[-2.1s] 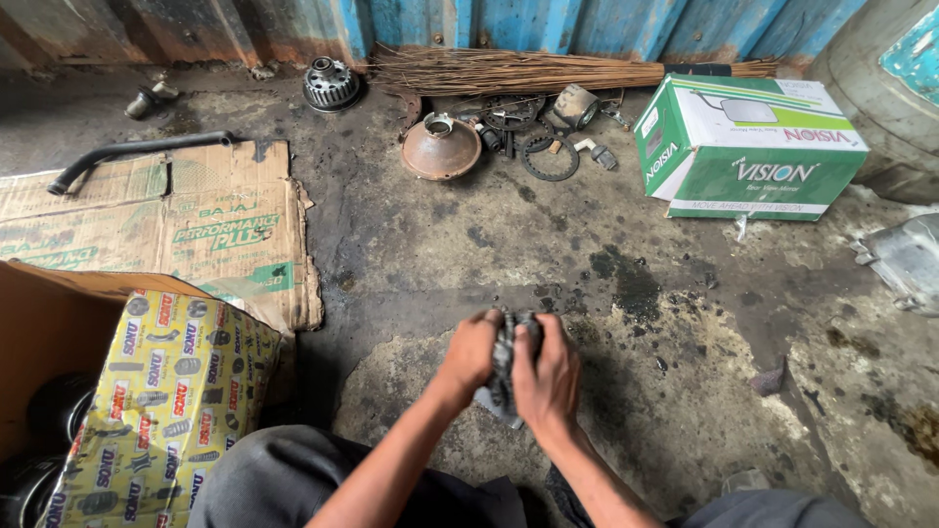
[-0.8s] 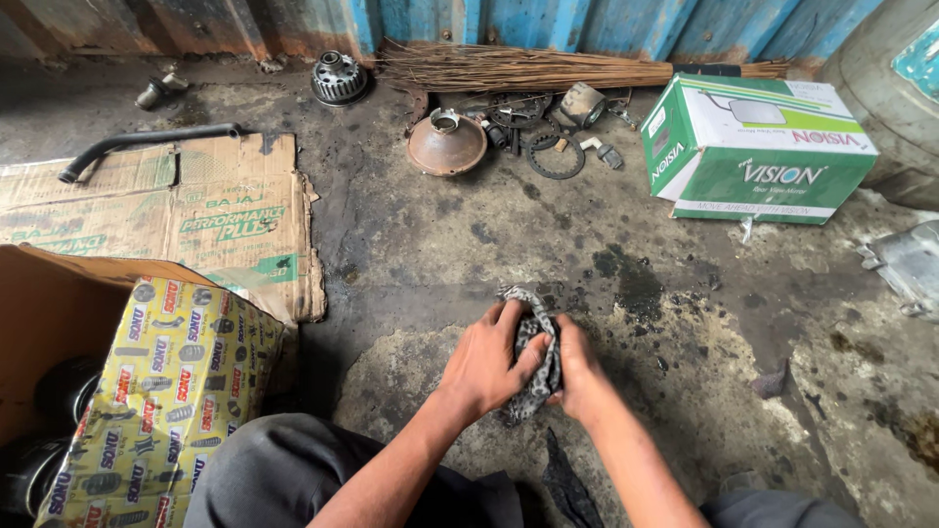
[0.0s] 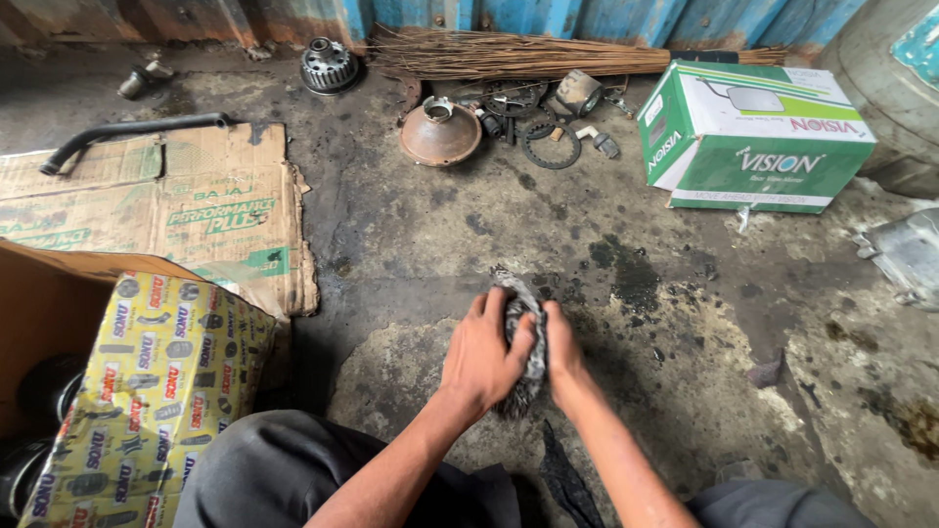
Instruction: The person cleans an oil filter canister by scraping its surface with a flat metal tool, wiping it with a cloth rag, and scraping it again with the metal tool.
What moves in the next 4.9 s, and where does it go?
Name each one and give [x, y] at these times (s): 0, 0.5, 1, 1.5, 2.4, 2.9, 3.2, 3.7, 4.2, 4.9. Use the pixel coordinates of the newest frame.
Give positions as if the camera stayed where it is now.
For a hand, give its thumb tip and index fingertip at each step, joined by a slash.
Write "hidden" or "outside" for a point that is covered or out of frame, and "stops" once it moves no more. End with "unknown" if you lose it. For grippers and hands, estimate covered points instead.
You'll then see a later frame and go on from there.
gray leopard-print cloth rag: [524, 340] [517, 310] [512, 328] [513, 305] [505, 322] [504, 303] [501, 318] [503, 312] [497, 311] [505, 318]
left hand: [526, 319]/[506, 300] [501, 290]/[497, 290] [518, 297]/[503, 280] [504, 290]/[500, 284] [486, 283]/[503, 281] [462, 274]/[498, 278] [476, 280]/[504, 281] [469, 280]/[498, 274] [462, 273]/[495, 273] [471, 272]/[504, 273]
right hand: [549, 308]/[525, 324] [532, 307]/[542, 280] [536, 293]/[520, 297] [543, 299]/[529, 290] [515, 310]/[517, 300] [502, 335]/[503, 274] [511, 308]/[525, 289] [496, 336]/[520, 292] [513, 299]/[514, 278] [524, 305]/[525, 295]

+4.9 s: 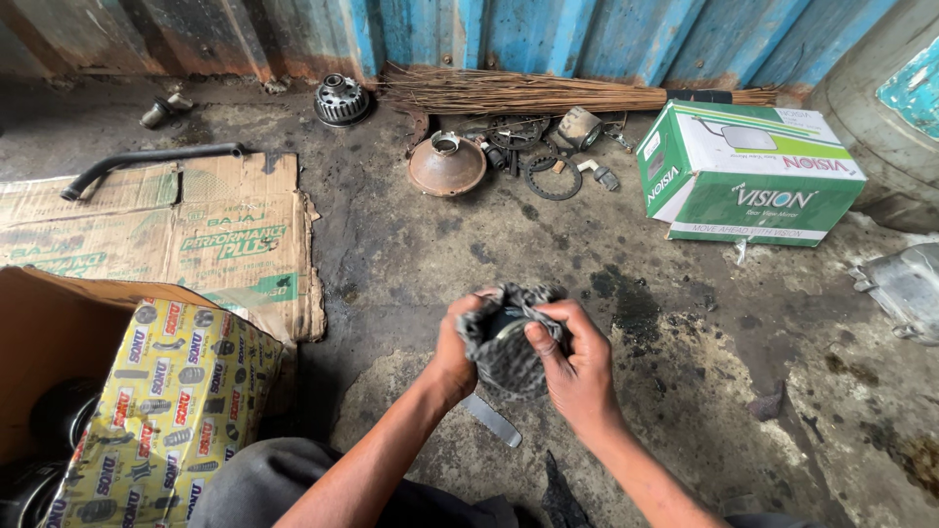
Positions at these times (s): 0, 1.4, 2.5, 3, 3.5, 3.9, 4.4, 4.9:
black oil filter canister: [509, 334] [460, 295] [487, 312] [501, 309] [519, 305] [511, 323] [512, 349] [520, 351]
gray leopard-print cloth rag: [511, 343] [480, 337] [486, 331] [488, 309] [504, 299] [483, 292] [509, 329] [509, 346]
left hand: [479, 297]/[511, 299] [417, 275]/[432, 274] [440, 296]/[447, 300] [460, 293]/[489, 303] [488, 302]/[490, 301] [467, 307]/[489, 287] [477, 306]/[499, 306] [506, 327]/[492, 320]
right hand: [529, 331]/[531, 321] [532, 331]/[541, 330] [492, 367]/[518, 323] [487, 362]/[493, 296] [529, 336]/[532, 304] [526, 337]/[509, 349] [542, 320]/[527, 302] [528, 356]/[543, 340]

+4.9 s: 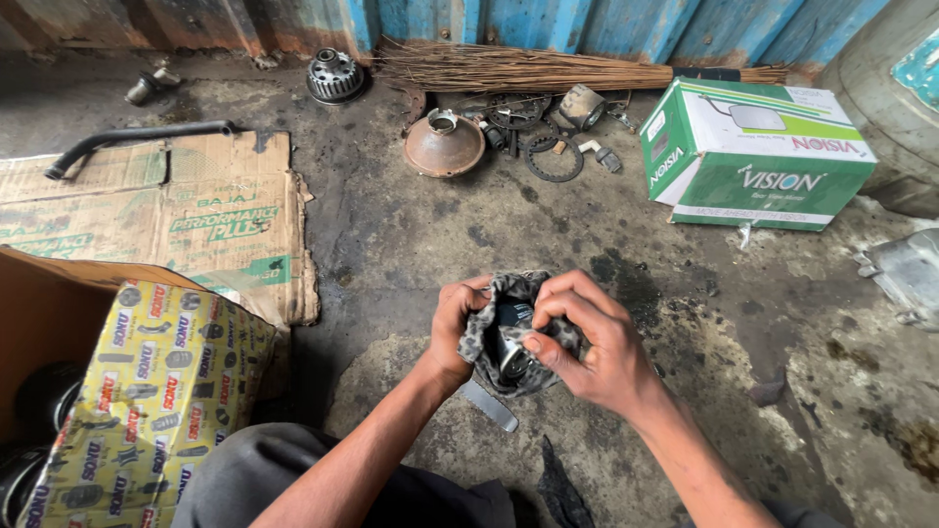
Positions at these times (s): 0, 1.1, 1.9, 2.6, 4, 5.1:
black oil filter canister: [516, 336] [508, 307] [524, 306] [529, 312] [551, 296] [582, 281]
gray leopard-print cloth rag: [505, 331] [484, 306] [491, 332] [497, 334] [500, 303] [516, 280]
left hand: [502, 312]/[487, 305] [456, 277]/[469, 279] [481, 272]/[487, 278] [494, 277]/[508, 276] [490, 261]/[505, 267] [546, 325]/[537, 301]
right hand: [523, 342]/[539, 325] [554, 291]/[544, 280] [521, 303]/[507, 314] [518, 353]/[526, 281] [588, 280]/[549, 256] [591, 284]/[605, 251]

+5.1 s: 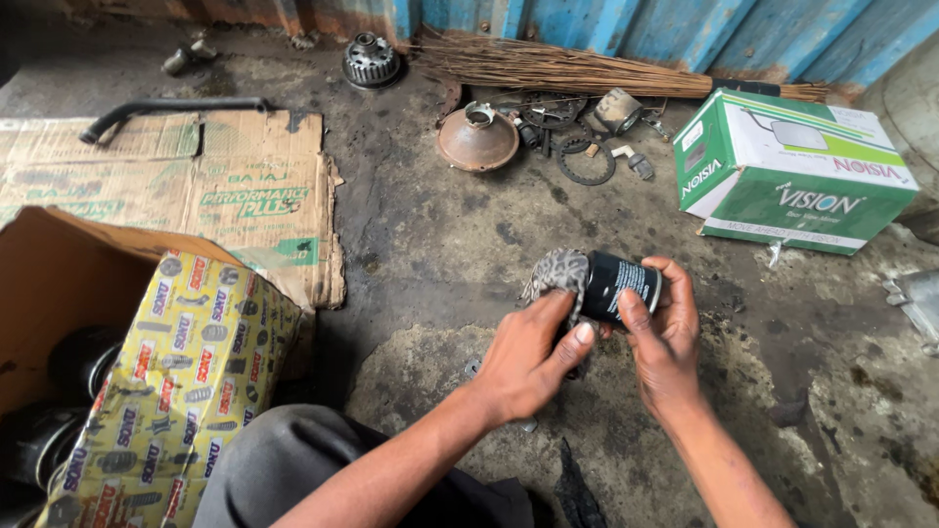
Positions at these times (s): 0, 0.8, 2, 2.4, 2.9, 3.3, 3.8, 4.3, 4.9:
black oil filter canister: [621, 289] [641, 284] [594, 308] [590, 303] [624, 305] [626, 313] [624, 320] [644, 304] [594, 337]
gray leopard-print cloth rag: [558, 282] [565, 274] [546, 284] [518, 336] [577, 283] [583, 288] [577, 299] [557, 365] [539, 317]
left hand: [589, 328]/[573, 305] [583, 335]/[563, 326] [576, 329]/[561, 316] [491, 246]/[532, 261] [571, 363]/[573, 317] [584, 354]/[572, 318] [582, 360]/[559, 323] [581, 306]/[560, 320] [560, 301]/[546, 298]
right hand: [632, 293]/[645, 261] [686, 273]/[646, 254] [624, 288]/[590, 282] [633, 275]/[571, 281] [666, 279]/[613, 280] [655, 283]/[606, 296] [658, 279]/[610, 282] [691, 268]/[631, 270] [625, 295]/[582, 290]

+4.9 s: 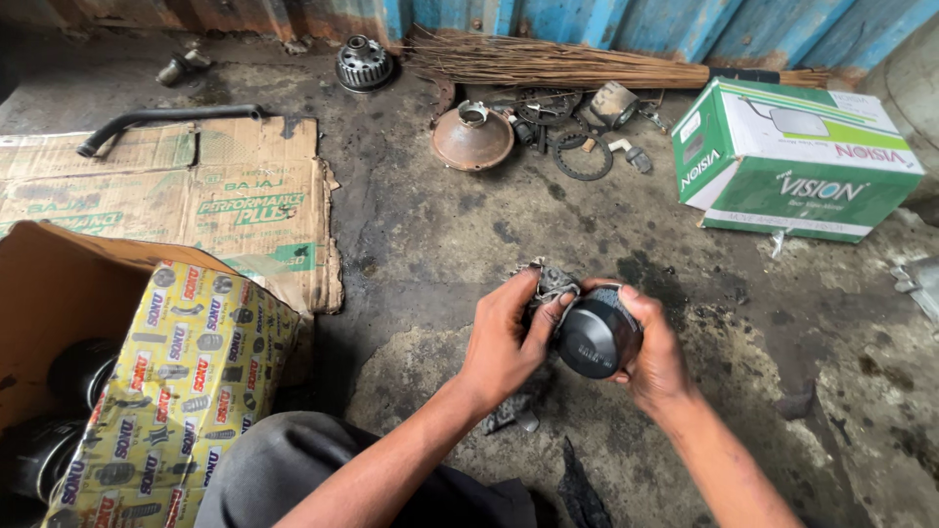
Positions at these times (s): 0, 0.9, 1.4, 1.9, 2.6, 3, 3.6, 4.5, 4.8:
black oil filter canister: [597, 334] [609, 320] [605, 318] [617, 305] [585, 337] [625, 305] [579, 339] [563, 350] [587, 339]
gray leopard-print cloth rag: [540, 315] [567, 299] [566, 298] [601, 325] [540, 359] [559, 276] [564, 311] [554, 310] [529, 328]
left hand: [561, 299]/[547, 296] [565, 332]/[568, 313] [562, 332]/[564, 315] [581, 361]/[595, 347] [544, 267]/[532, 298] [532, 276]/[545, 302] [548, 286]/[567, 293] [547, 285]/[555, 299] [513, 262]/[545, 300]
right hand: [627, 292]/[584, 287] [646, 287]/[603, 293] [642, 291]/[600, 296] [659, 280]/[601, 295] [599, 302]/[564, 344] [669, 280]/[602, 300] [605, 310]/[587, 327] [586, 313]/[568, 335] [610, 297]/[554, 312]

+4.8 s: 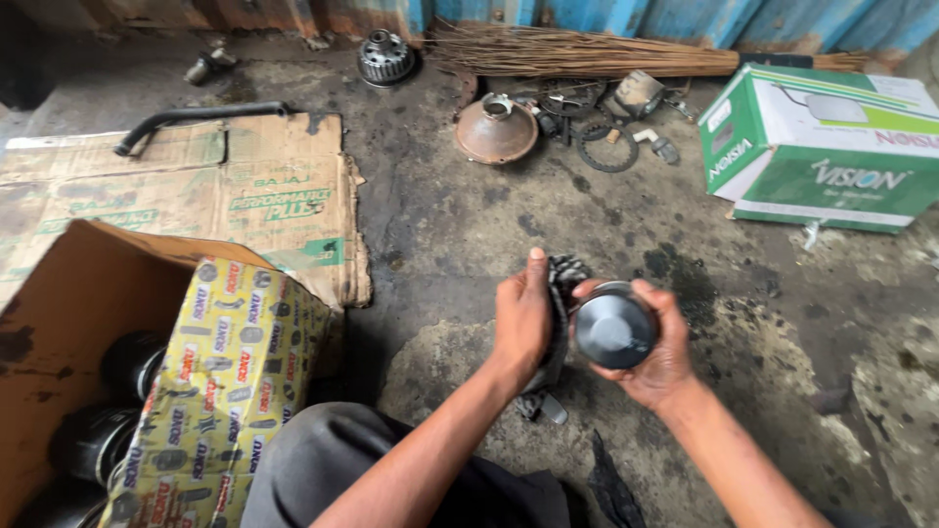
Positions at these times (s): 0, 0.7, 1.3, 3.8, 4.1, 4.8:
black oil filter canister: [615, 326] [601, 287] [573, 327] hidden hidden hidden
gray leopard-print cloth rag: [556, 315] [552, 288] [557, 282] [593, 387] [634, 501] [634, 501]
left hand: [539, 249]/[572, 287] [526, 245]/[571, 263] [515, 265]/[552, 269] [599, 428]/[583, 417] [639, 353]/[643, 341] [485, 265]/[448, 221]
right hand: [639, 283]/[581, 299] [613, 311]/[619, 246] [592, 360]/[580, 284] outside [873, 370]/[860, 332] [539, 521]/[502, 468]

